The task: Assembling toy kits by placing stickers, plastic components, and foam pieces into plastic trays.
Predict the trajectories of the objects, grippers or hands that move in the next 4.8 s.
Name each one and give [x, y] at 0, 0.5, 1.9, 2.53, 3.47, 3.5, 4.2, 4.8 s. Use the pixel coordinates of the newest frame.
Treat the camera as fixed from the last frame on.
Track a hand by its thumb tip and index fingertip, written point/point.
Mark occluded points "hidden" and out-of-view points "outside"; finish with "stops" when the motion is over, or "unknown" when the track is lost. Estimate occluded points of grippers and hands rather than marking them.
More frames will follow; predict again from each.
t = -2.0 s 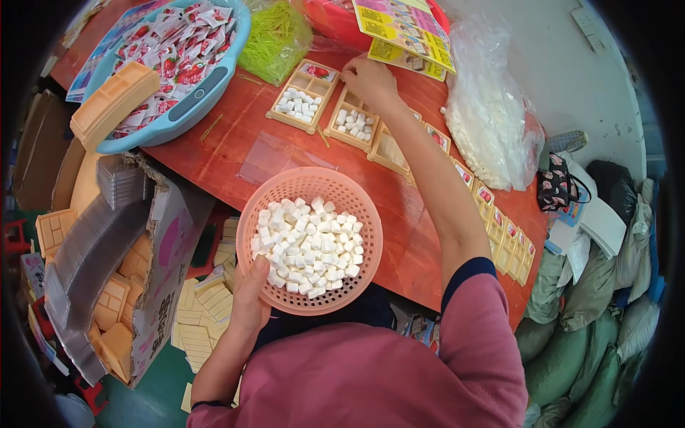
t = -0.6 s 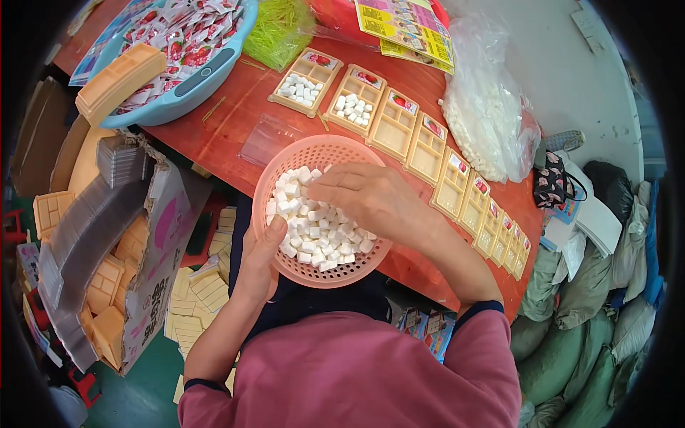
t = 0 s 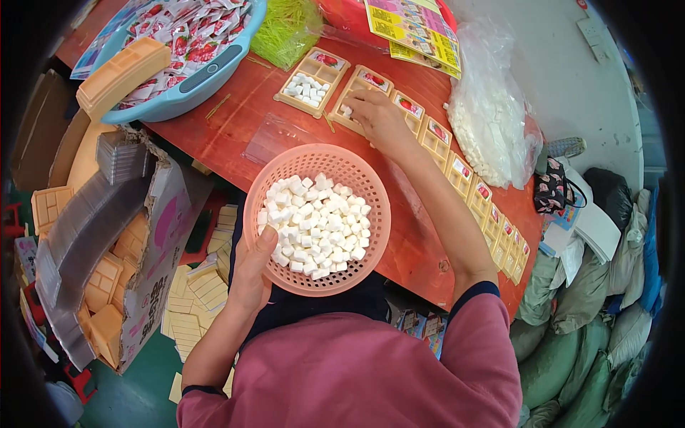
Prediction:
pink perforated basket of white foam pieces: [317, 220] hidden [348, 222] [336, 229] [339, 236] [339, 236] [344, 234] [378, 246]
handful of white foam pieces: hidden hidden [353, 220] [392, 125] hidden hidden [400, 134] [400, 134]
right hand: [354, 114]/[346, 99] [366, 110]/[364, 100] [347, 224]/[336, 209] [394, 126]/[391, 117] [373, 121]/[377, 118] [372, 121]/[376, 118] [413, 131]/[409, 123] [355, 276]/[349, 241]

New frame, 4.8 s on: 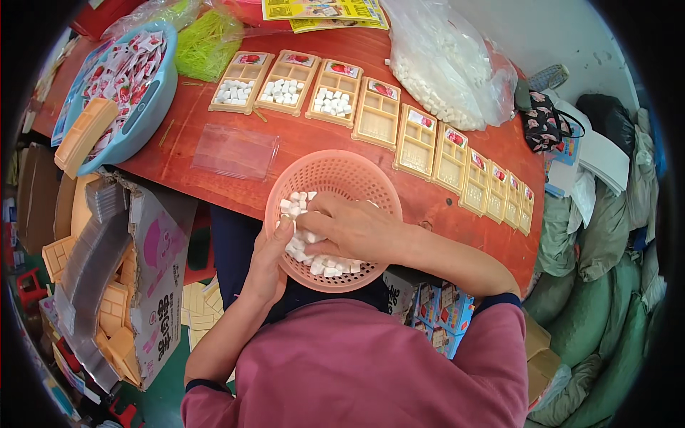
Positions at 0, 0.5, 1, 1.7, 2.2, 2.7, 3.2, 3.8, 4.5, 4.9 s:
pink perforated basket of white foam pieces: [333, 220] [330, 211] [327, 215] [331, 219] [333, 222] [339, 217] [344, 211] [339, 218] [348, 223] [353, 213]
handful of white foam pieces: hidden [383, 117] [369, 115] [376, 121] stops
small pinch of white foam pieces: hidden hidden hidden hidden hidden hidden [372, 156] [382, 115] hidden hidden
right hand: [316, 256]/[301, 222] [366, 125]/[363, 120] [369, 119]/[371, 109] [401, 128]/[403, 122] [388, 121]/[390, 113] [342, 207]/[335, 190] [377, 151]/[371, 145] [386, 120]/[385, 109] [393, 122]/[393, 117] [379, 171]/[375, 157]

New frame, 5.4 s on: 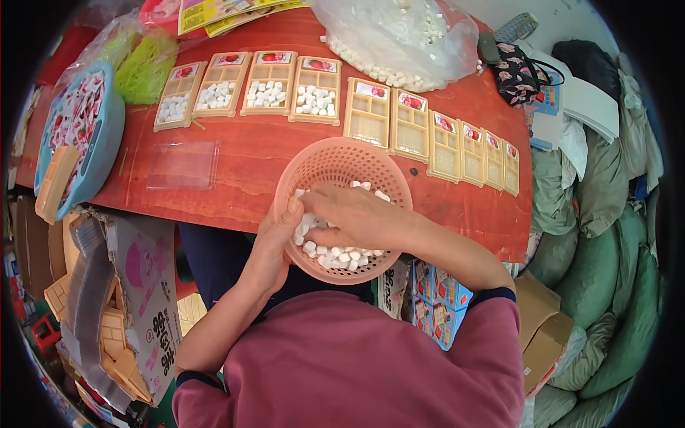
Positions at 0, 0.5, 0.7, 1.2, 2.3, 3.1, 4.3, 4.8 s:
pink perforated basket of white foam pieces: [342, 211] [341, 203] [335, 208] [326, 213] [352, 213] [333, 216] [337, 221] [343, 218]
handful of white foam pieces: [310, 224] [353, 162] [368, 113] [366, 128] stops
small pinch of white foam pieces: hidden hidden hidden hidden [349, 197] [377, 117] [378, 115] hidden
left hand: [291, 200]/[309, 190] [290, 193]/[307, 185] [281, 200]/[300, 191] [274, 210]/[291, 200] [315, 209]/[318, 191] [290, 213]/[298, 199] [294, 217]/[300, 204] [298, 214]/[305, 201]
right hand: [311, 244]/[301, 204] [344, 163]/[336, 156] [364, 112]/[361, 105] [379, 117]/[374, 111] [353, 200]/[343, 192] [382, 123]/[377, 110] [386, 124]/[386, 121] [382, 121]/[380, 114]

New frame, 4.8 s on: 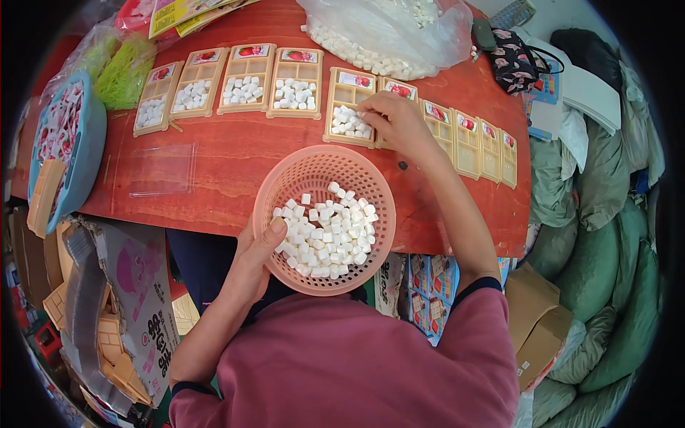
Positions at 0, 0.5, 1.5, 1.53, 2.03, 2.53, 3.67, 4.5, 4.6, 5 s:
pink perforated basket of white foam pieces: [324, 220] [325, 216] [362, 215] [361, 215] [349, 214] hidden [357, 223] [360, 216] stops
handful of white foam pieces: hidden hidden [387, 203] [390, 200] [398, 124] [398, 129] stops
left hand: [275, 219]/[286, 202] [277, 210]/[291, 199] [319, 199]/[332, 192] [319, 199]/[331, 191] [302, 204]/[315, 194] unknown
right hand: [367, 113]/[365, 106] [371, 136]/[364, 131] [372, 206]/[359, 187] [374, 204]/[362, 187] [382, 126]/[390, 110] [400, 101]/[398, 97] [407, 138]/[409, 136] [409, 160]/[404, 147] [382, 208]/[377, 182] [367, 227]/[355, 214]

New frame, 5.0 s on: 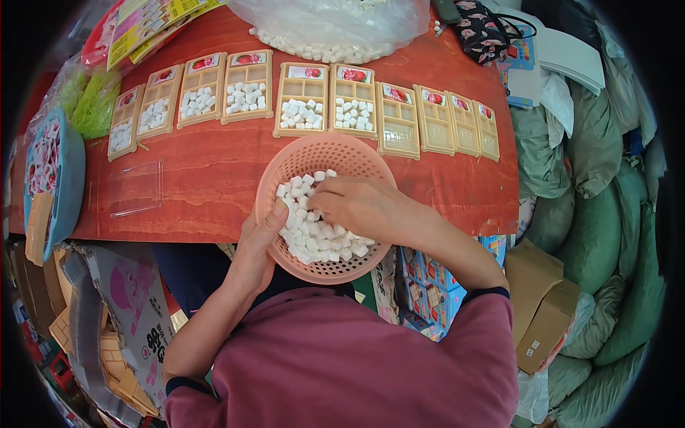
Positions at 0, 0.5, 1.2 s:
right hand: [334, 218]/[319, 207] [363, 119]/[357, 104] [367, 108]/[366, 101]

